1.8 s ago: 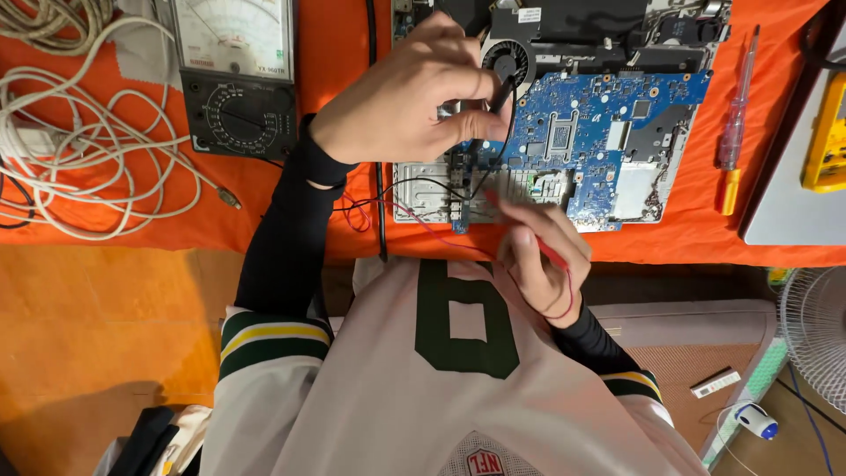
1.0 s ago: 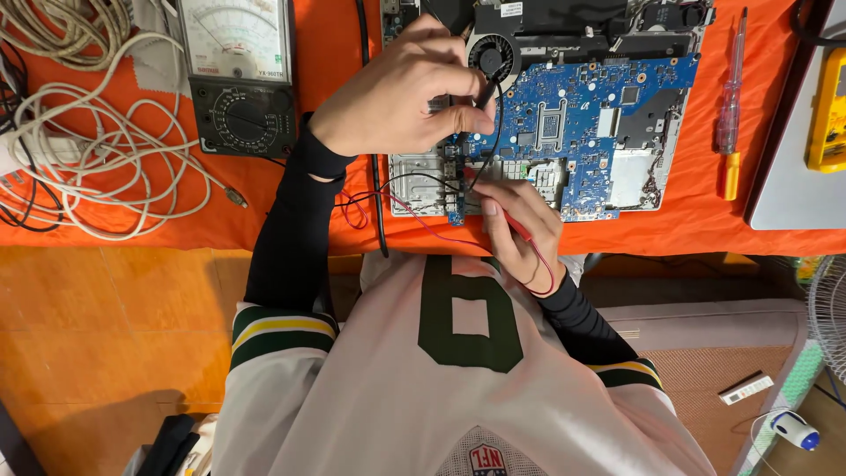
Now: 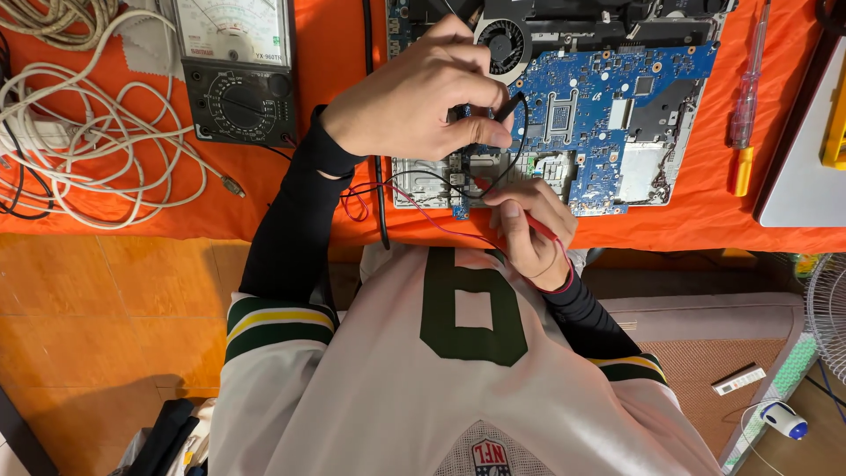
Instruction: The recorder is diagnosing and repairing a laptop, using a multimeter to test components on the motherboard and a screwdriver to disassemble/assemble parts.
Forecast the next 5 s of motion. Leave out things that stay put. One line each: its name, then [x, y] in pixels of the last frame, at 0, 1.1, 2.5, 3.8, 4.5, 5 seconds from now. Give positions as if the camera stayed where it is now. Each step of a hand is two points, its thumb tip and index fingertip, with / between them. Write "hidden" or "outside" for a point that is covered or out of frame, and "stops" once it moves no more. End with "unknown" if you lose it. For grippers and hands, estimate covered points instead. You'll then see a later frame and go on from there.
black multimeter probe: [504, 111] [503, 131] [488, 63] [497, 60] stops
red multimeter probe: [521, 213] [519, 217] [549, 209] [506, 176] stops
left hand: [503, 152]/[490, 117] [505, 167]/[496, 129] [501, 47]/[501, 51] [509, 81]/[484, 65] [510, 81]/[492, 71] [504, 76]/[482, 62]
right hand: [512, 199]/[497, 197] [514, 205]/[499, 205] [550, 207]/[533, 201] [501, 168]/[488, 160] stops

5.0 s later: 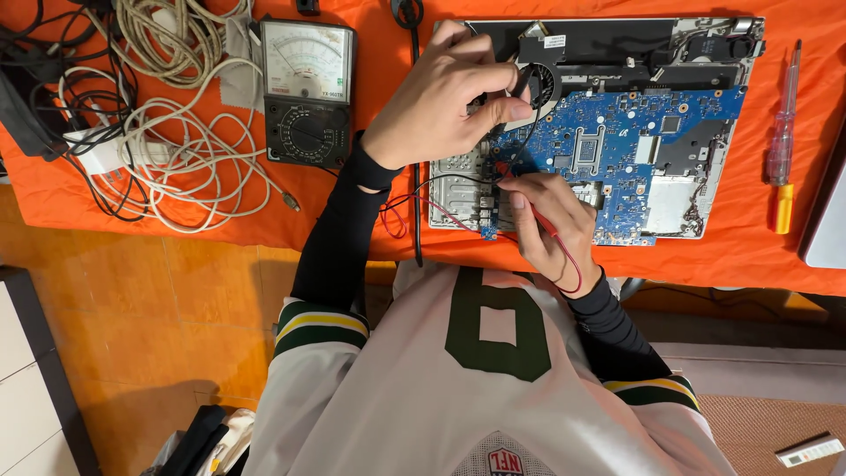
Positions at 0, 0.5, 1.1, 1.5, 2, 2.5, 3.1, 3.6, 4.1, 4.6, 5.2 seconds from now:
black multimeter probe: [513, 93] [512, 88] [514, 90] [516, 93] [567, 230] hidden hidden hidden [115, 71] stops
red multimeter probe: [525, 198] [526, 199] [528, 197] [534, 200] [558, 219] [474, 215] [80, 53] [171, 57] stops
blue laptop motherboard with fan: [592, 149] [592, 149] [592, 149] [592, 149] [592, 149] [592, 149] [574, 136] [605, 151] [596, 141] [587, 123] [594, 125]
left hand: [521, 110]/[501, 99] [523, 110]/[512, 99] [524, 103]/[518, 90] [529, 104]/[526, 99] [557, 231]/[606, 218] [470, 217]/[479, 210] [81, 60]/[31, 43] [89, 66]/outside outside outside outside
right hand: [519, 191]/[509, 184] [520, 190]/[507, 183] [528, 197]/[517, 183] [532, 198]/[522, 183] [539, 211]/[552, 194] [536, 243]/[547, 213] [651, 196]/[655, 176] [599, 202]/[628, 123] [578, 200]/[586, 104] [584, 187]/[594, 75] [597, 180]/[602, 71]

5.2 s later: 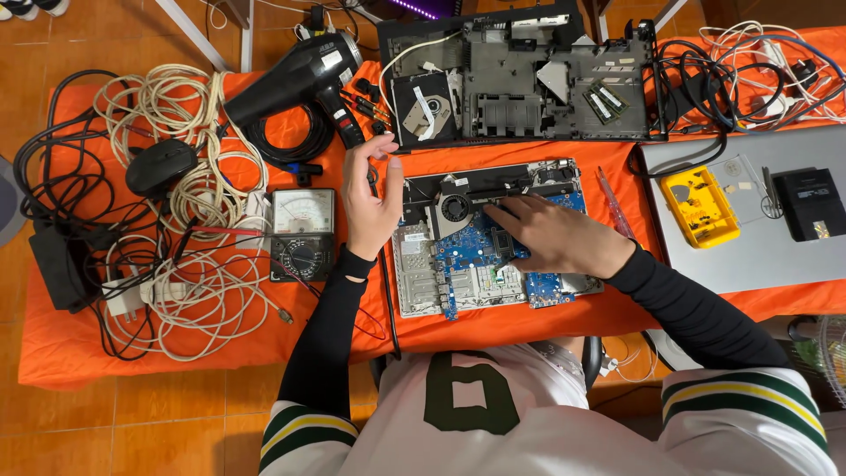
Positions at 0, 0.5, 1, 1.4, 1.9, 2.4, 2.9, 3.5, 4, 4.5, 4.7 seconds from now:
blue laptop motherboard with fan: [502, 238] [518, 231] [585, 156] [582, 156] [588, 134] [582, 150] [565, 166] [641, 113] [590, 98] [541, 80] [536, 75]
left hand: [395, 160]/[388, 138] [387, 152]/[381, 133] [423, 144]/[416, 118] [461, 177]/[463, 146] [481, 184]/[479, 147] [479, 193]/[476, 161] [471, 200]/[475, 178] [410, 150]/[424, 130] [404, 135]/[419, 116] [385, 137]/[394, 119] [385, 136]/[393, 118]
right hand: [516, 268]/[490, 203] [532, 271]/[512, 181] [589, 181]/[535, 133] [612, 176]/[523, 147] [615, 159]/[527, 139] [610, 175]/[521, 163] [595, 185]/[505, 178] [691, 124]/[585, 110] [589, 117]/[616, 55] [566, 100]/[570, 80] [549, 89]/[565, 76]

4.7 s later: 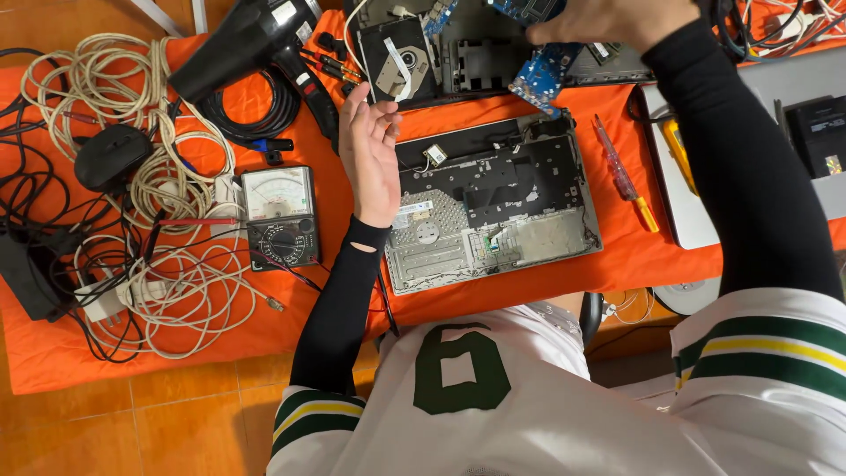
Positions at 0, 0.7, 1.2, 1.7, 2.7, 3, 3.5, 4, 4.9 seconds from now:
blue laptop motherboard with fan: [529, 20] [515, 47] [506, 66] stops
screwdriver with yellow and red handle: [640, 200] [640, 200] hidden hidden [676, 107] [392, 132] [383, 135] [382, 133] [359, 137]
left hand: [361, 110]/[369, 85] [343, 105]/[350, 76] [326, 119]/[322, 95] [401, 211]/[390, 145] [400, 213]/[385, 161] [398, 212]/[376, 164] [401, 202]/[372, 169] [395, 212]/[377, 165] [396, 209]/[376, 177]

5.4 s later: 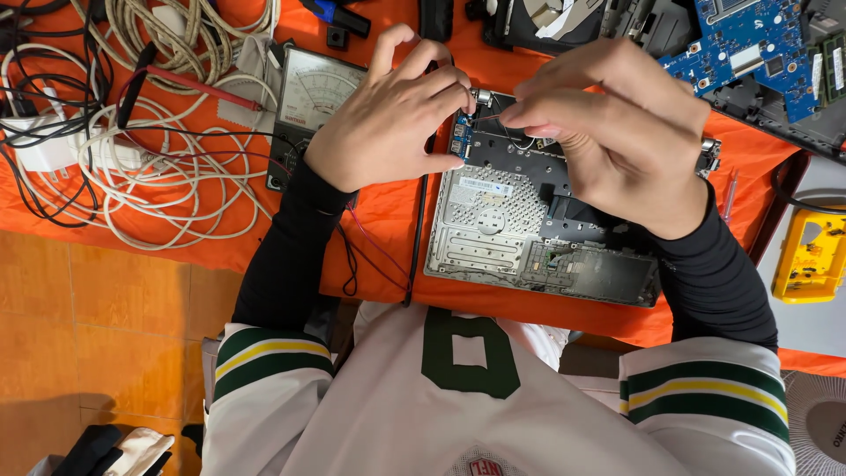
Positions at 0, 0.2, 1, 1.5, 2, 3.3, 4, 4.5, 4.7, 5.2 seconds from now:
screwdriver with yellow and red handle: [522, 112] [526, 113] [529, 114] [513, 118] [521, 111] [522, 94] [525, 103] [523, 94] [527, 96] [544, 93]
left hand: [460, 161]/[460, 105] [458, 162]/[457, 106] [461, 166]/[450, 111] [462, 167]/[451, 114] [456, 169]/[449, 106] [454, 161]/[445, 108] stops
right hand: [522, 114]/[525, 106] [526, 130]/[521, 103] [544, 115]/[531, 87] [518, 139]/[522, 102] [522, 123]/[513, 72] [516, 106]/[520, 55] [530, 109]/[532, 63] [531, 90]/[534, 65] [541, 93]/[538, 70] [561, 87]/[564, 65]

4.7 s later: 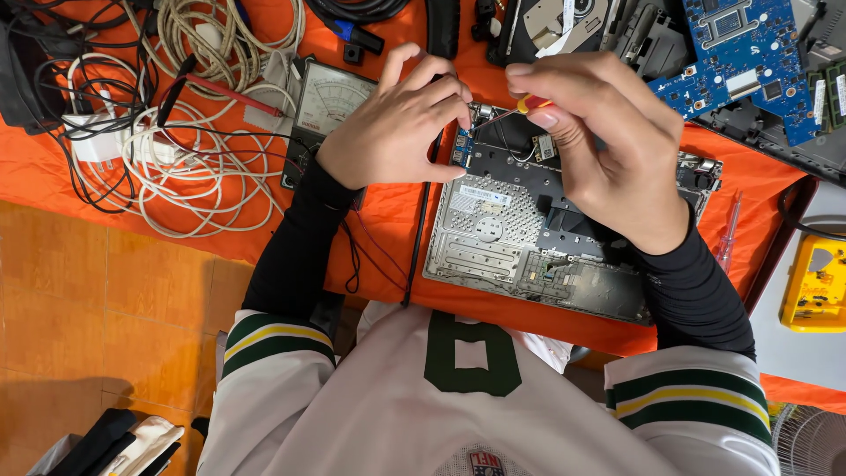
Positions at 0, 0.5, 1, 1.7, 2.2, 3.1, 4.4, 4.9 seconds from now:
screwdriver with yellow and red handle: [521, 106] [536, 103] [763, 121] outside outside outside hidden [789, 309]
small blue port circuit board: [461, 148] [461, 148] [461, 148] [461, 148] [461, 148] [461, 148] [461, 148] [474, 125]
left hand: [462, 174]/[454, 125] [459, 174]/[451, 128] [455, 174]/[450, 128] [475, 159]/[481, 106] [479, 154]/[478, 103] [481, 152]/[483, 102] [466, 162]/[464, 114] [467, 155]/[467, 104]
right hand: [534, 104]/[529, 82] [551, 98]/[552, 78] [805, 141]/outside outside outside outside unknown

